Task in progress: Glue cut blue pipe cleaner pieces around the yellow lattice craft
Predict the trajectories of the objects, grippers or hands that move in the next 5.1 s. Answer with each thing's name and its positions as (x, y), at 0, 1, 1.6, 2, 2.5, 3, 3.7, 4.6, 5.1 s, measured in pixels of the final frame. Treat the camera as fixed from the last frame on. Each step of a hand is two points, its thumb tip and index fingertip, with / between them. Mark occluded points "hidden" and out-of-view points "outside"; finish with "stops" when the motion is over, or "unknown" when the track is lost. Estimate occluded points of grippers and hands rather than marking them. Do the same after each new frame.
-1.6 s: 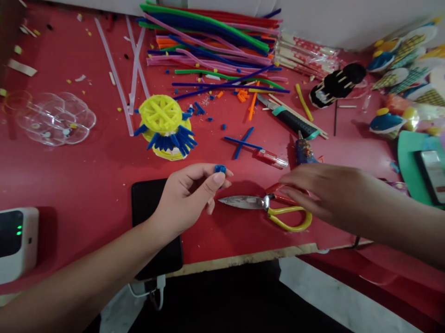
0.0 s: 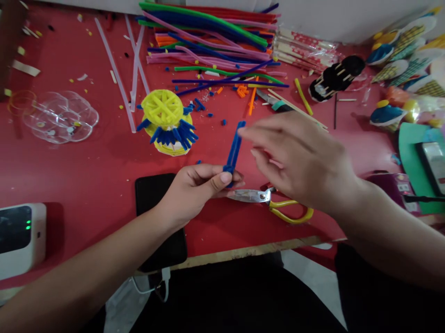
bunch of short blue pipe cleaner pieces: (228, 171) (233, 176) (235, 179) (235, 179) (228, 172) (232, 177) (234, 186) (240, 193) (237, 190)
pair of blue pipe cleaners: (235, 150) (255, 152) (255, 162) (253, 160) (240, 149) (239, 151) (242, 159) (246, 160) (242, 159)
left hand: (242, 177)/(239, 180) (242, 179)/(247, 184) (246, 184)/(243, 189) (247, 182)/(241, 190) (241, 175)/(237, 184) (244, 180)/(243, 184) (249, 191)/(241, 191) (255, 193)/(249, 200) (249, 189)/(248, 195)
right hand: (255, 158)/(234, 151) (236, 176)/(238, 167) (242, 168)/(245, 166) (237, 176)/(243, 151) (229, 182)/(220, 164) (232, 186)/(215, 167) (231, 197)/(217, 178) (229, 201)/(219, 179) (234, 203)/(222, 173)

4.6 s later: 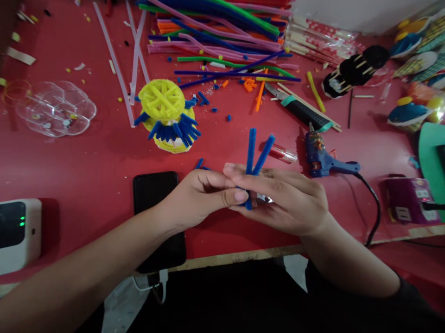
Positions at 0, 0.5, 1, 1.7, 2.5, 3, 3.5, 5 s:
scissors with yellow and red handles: (267, 199) (267, 199) (267, 199) (267, 199) (267, 199) (277, 207) (299, 211) (294, 210)
bunch of short blue pipe cleaner pieces: (245, 196) (241, 192) (234, 182) (234, 176) (232, 172) (224, 163) (232, 171) (235, 183)
pair of blue pipe cleaners: (255, 162) (250, 160) (248, 154) (249, 151) (246, 150) (240, 141) (250, 153) (260, 155)
left hand: (262, 198)/(254, 204) (254, 192)/(252, 198) (247, 182)/(248, 189) (253, 181)/(248, 193) (245, 178)/(245, 187) (229, 168)/(234, 172) (239, 180)/(241, 189) (239, 190)/(243, 201)
right hand: (231, 204)/(222, 181) (237, 206)/(225, 175) (231, 195)/(221, 174) (234, 190)/(222, 173) (250, 198)/(238, 176) (293, 210)/(289, 204) (299, 237)/(314, 235) (279, 228)/(309, 230)

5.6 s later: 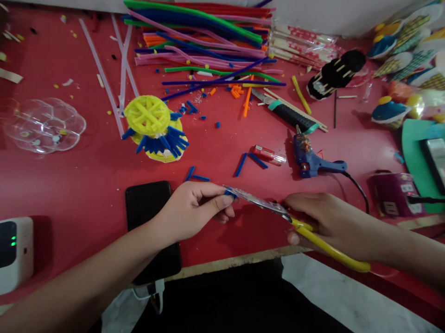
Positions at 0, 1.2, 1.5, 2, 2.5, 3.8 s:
scissors with yellow and red handles: (286, 216) (263, 204) stops
bunch of short blue pipe cleaner pieces: (230, 193) (215, 175) (210, 171) (211, 171) (211, 173) (215, 179)
pair of blue pipe cleaners: (249, 163) (249, 163) (247, 162) (241, 175) (222, 187) (213, 162)
left hand: (234, 201)/(239, 213) (224, 180)/(227, 183) (223, 176)/(223, 180) (220, 175)/(223, 179) (221, 173)/(224, 181) (223, 184)/(224, 181)
right hand: (275, 235)/(302, 227) (290, 195)/(280, 201) (260, 168)/(251, 162) (248, 169)/(241, 174) (240, 178)/(229, 185) (223, 186)/(206, 176)

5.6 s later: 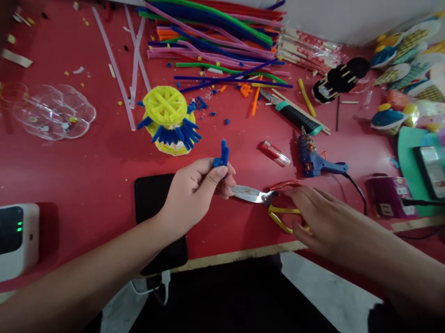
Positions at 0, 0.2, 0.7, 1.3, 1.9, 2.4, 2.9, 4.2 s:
scissors with yellow and red handles: hidden (272, 200) (285, 201) (288, 200) (286, 201) (269, 186) (273, 188) (273, 188)
blue hot glue gun: (313, 159) (313, 159) (313, 159) (313, 159) (313, 159) (313, 159) (316, 161) (330, 131)
bunch of short blue pipe cleaner pieces: (219, 162) (219, 161) (231, 173) (233, 174) (231, 173) (226, 167) (229, 193) (229, 193)
pair of blue pipe cleaners: (225, 152) (224, 151) (241, 164) (243, 166) (228, 140) (228, 140) hidden hidden
left hand: (229, 165)/(234, 176) (226, 165)/(232, 175) (236, 179)/(238, 190) (243, 183)/(241, 198) (236, 180)/(243, 191) (231, 172)/(235, 177) (235, 194)/(230, 159) (200, 140)/(172, 119)

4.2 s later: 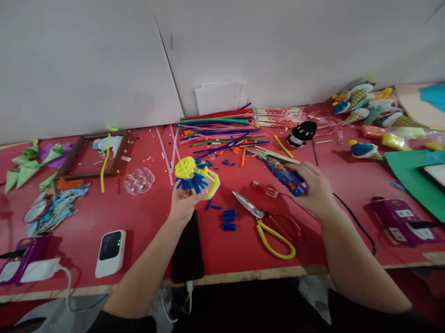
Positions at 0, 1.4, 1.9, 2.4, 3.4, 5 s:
scissors with yellow and red handles: (261, 216) (269, 223) (253, 242) (254, 243) (257, 241) (260, 237)
yellow lattice craft with blue fringe: (194, 178) (199, 200) (201, 200) (204, 201) (210, 204) (214, 206)
blue hot glue gun: (286, 176) (301, 193) stops
left hand: (208, 190)/(196, 179) (218, 207)/(192, 187) (218, 204)/(198, 184) unknown
right hand: (287, 185)/(280, 171) (268, 232)/(278, 238) (246, 258)/(260, 260) (249, 257)/(262, 260) (246, 256)/(266, 258) (257, 252)/(269, 256)

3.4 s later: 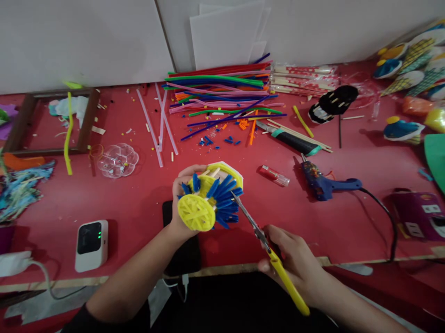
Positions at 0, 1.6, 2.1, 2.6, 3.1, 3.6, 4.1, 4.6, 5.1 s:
scissors with yellow and red handles: (266, 245) (269, 239) (268, 239) (276, 222) (270, 208) stops
yellow lattice craft with blue fringe: (208, 197) (214, 199) (215, 199) (212, 185) (209, 172) (206, 167) (219, 173) (228, 179) (227, 179)
red lighter: (274, 176) (274, 176) (274, 176) (274, 176) (274, 176) (269, 180) (262, 186) (267, 196) (265, 196)
left hand: (220, 198)/(200, 184) (226, 214)/(202, 186) (220, 205)/(203, 183) unknown
right hand: (252, 260)/(272, 257) (268, 261)/(276, 256) (260, 257)/(275, 258) (262, 231)/(283, 237) (290, 212)/(283, 204) (268, 172)/(264, 170) (261, 189)/(254, 191) (254, 198)/(262, 196) (251, 199)/(258, 195)

